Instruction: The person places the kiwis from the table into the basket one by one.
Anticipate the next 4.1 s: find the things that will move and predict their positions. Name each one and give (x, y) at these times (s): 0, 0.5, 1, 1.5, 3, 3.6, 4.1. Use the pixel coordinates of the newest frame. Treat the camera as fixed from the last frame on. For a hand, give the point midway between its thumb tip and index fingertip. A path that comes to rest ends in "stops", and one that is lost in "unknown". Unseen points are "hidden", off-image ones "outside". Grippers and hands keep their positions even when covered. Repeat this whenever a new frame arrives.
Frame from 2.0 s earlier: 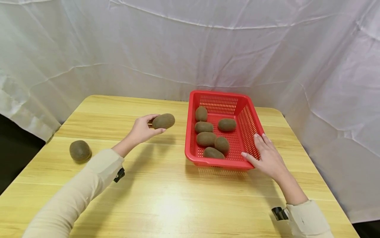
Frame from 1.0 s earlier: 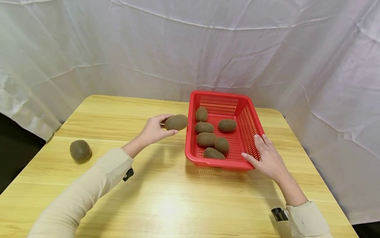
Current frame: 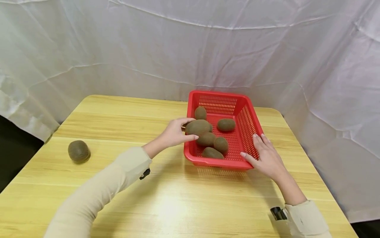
brown kiwi: (198, 128) (212, 136) (222, 141) (225, 143) (234, 155) (231, 156) (231, 156)
left hand: (199, 129) (213, 136) (223, 141) (226, 142) (237, 155) (230, 146) (218, 145)

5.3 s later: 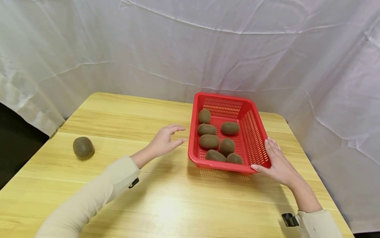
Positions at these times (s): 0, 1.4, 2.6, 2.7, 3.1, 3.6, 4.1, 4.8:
left hand: (187, 135) (151, 131) (112, 127) (109, 127) (96, 128) (87, 132) (85, 141) (85, 145)

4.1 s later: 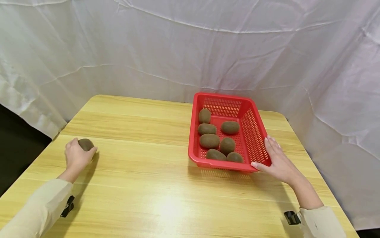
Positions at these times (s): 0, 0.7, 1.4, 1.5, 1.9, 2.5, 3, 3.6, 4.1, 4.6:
brown kiwi: (85, 147) (85, 146) (88, 145) (89, 143) (96, 138) (109, 135) (119, 135) (126, 133) (137, 131) (148, 130)
left hand: (86, 143) (86, 146) (89, 146) (90, 144) (97, 138) (110, 135) (119, 134) (126, 133) (137, 132) (149, 130)

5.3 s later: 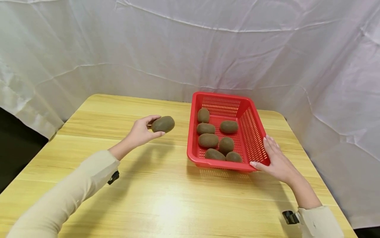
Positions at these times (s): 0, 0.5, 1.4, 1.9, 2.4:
brown kiwi: (163, 125) (175, 123) (196, 122) (207, 126) (215, 128)
left hand: (164, 125) (177, 123) (198, 122) (208, 126) (217, 128)

